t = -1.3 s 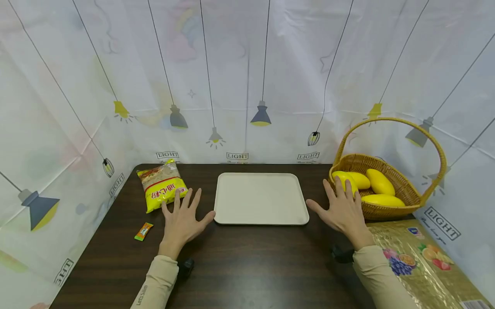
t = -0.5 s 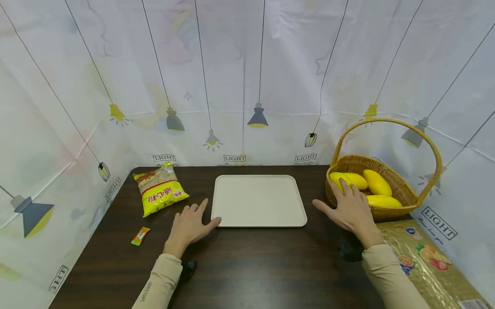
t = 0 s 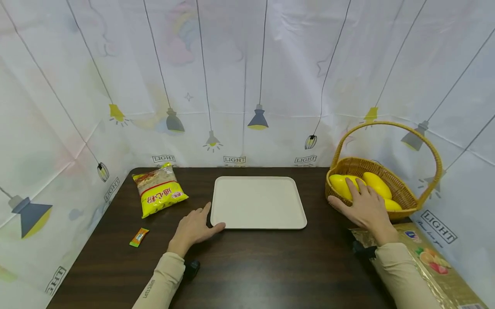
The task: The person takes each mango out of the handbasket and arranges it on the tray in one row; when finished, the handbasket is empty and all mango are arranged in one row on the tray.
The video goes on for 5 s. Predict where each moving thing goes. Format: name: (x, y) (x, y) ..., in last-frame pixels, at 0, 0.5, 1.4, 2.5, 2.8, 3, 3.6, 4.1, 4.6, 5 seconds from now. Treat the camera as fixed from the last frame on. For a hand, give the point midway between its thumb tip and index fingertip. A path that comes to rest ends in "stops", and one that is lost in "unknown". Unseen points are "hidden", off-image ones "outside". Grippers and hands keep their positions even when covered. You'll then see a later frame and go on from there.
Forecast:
yellow mango: (341, 185) (341, 185) (341, 184) (344, 175) (335, 174) (323, 177) (286, 194) (276, 202) (269, 207) (252, 203)
right hand: (343, 188) (349, 181) (343, 178) (350, 164) (341, 160) (328, 164) (292, 179) (281, 187) (274, 199) (259, 194)

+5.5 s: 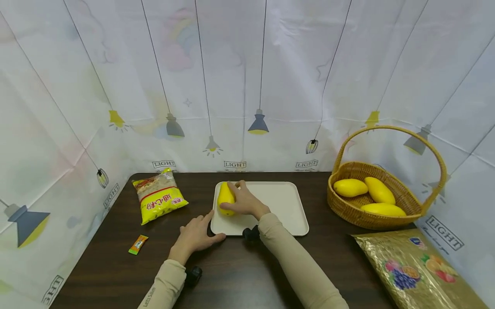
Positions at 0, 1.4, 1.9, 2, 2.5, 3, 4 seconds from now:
right hand: (233, 192) (242, 188) (283, 186) (292, 185) (343, 186) (380, 193) (375, 195)

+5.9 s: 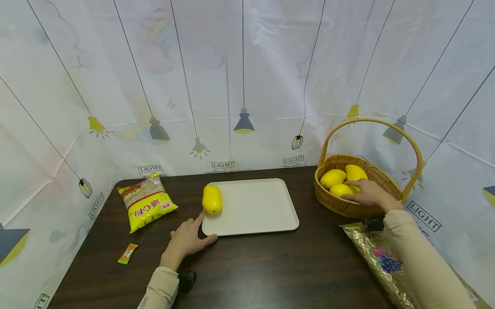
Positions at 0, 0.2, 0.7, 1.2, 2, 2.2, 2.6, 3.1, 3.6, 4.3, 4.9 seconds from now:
yellow mango: (345, 191) (347, 189) (349, 183) (339, 178) (300, 188) (285, 197) (272, 205) (266, 203) (250, 201) (236, 200) (231, 199)
right hand: (347, 188) (351, 186) (353, 179) (344, 175) (306, 185) (292, 194) (279, 202) (270, 203) (256, 198) (243, 195) (238, 194)

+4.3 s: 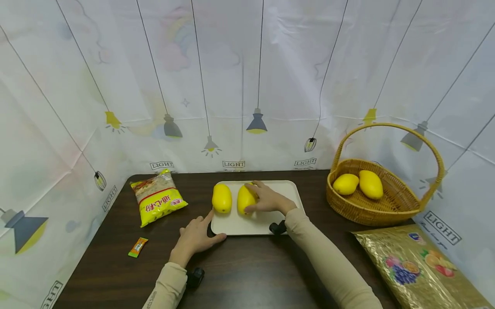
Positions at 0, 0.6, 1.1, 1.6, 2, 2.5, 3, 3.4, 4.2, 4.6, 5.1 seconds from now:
right hand: (253, 195) (248, 194) (248, 194) (255, 194) (272, 192) (298, 183) (339, 173) (353, 167) (348, 172) (349, 174) (348, 177)

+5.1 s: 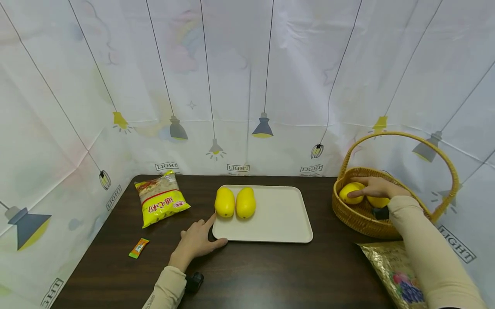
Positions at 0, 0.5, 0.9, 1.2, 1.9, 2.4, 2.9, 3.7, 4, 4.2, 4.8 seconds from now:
yellow mango: (353, 192) (352, 192) (355, 187) (361, 183) (357, 185) (335, 189) (315, 195) (287, 208) (280, 207) (274, 207) (265, 205)
right hand: (355, 185) (356, 187) (357, 182) (363, 179) (360, 182) (340, 186) (319, 194) (291, 205) (285, 204) (280, 203) (271, 201)

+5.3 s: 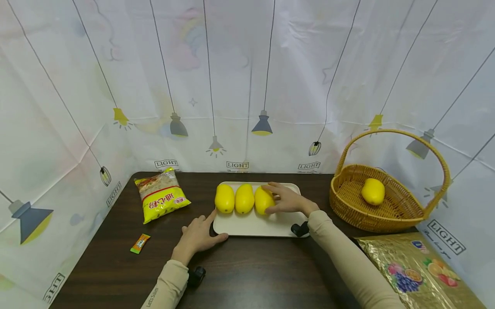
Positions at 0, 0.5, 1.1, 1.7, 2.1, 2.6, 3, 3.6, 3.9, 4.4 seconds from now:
yellow mango: (374, 191) (374, 191) (374, 191) (374, 191) (374, 191) (374, 191) (374, 191) (372, 191) (371, 190) (371, 181)
right hand: (271, 197) (279, 194) (318, 182) (363, 180) (375, 179) (378, 177) (377, 176) (370, 180) (368, 185) (367, 179)

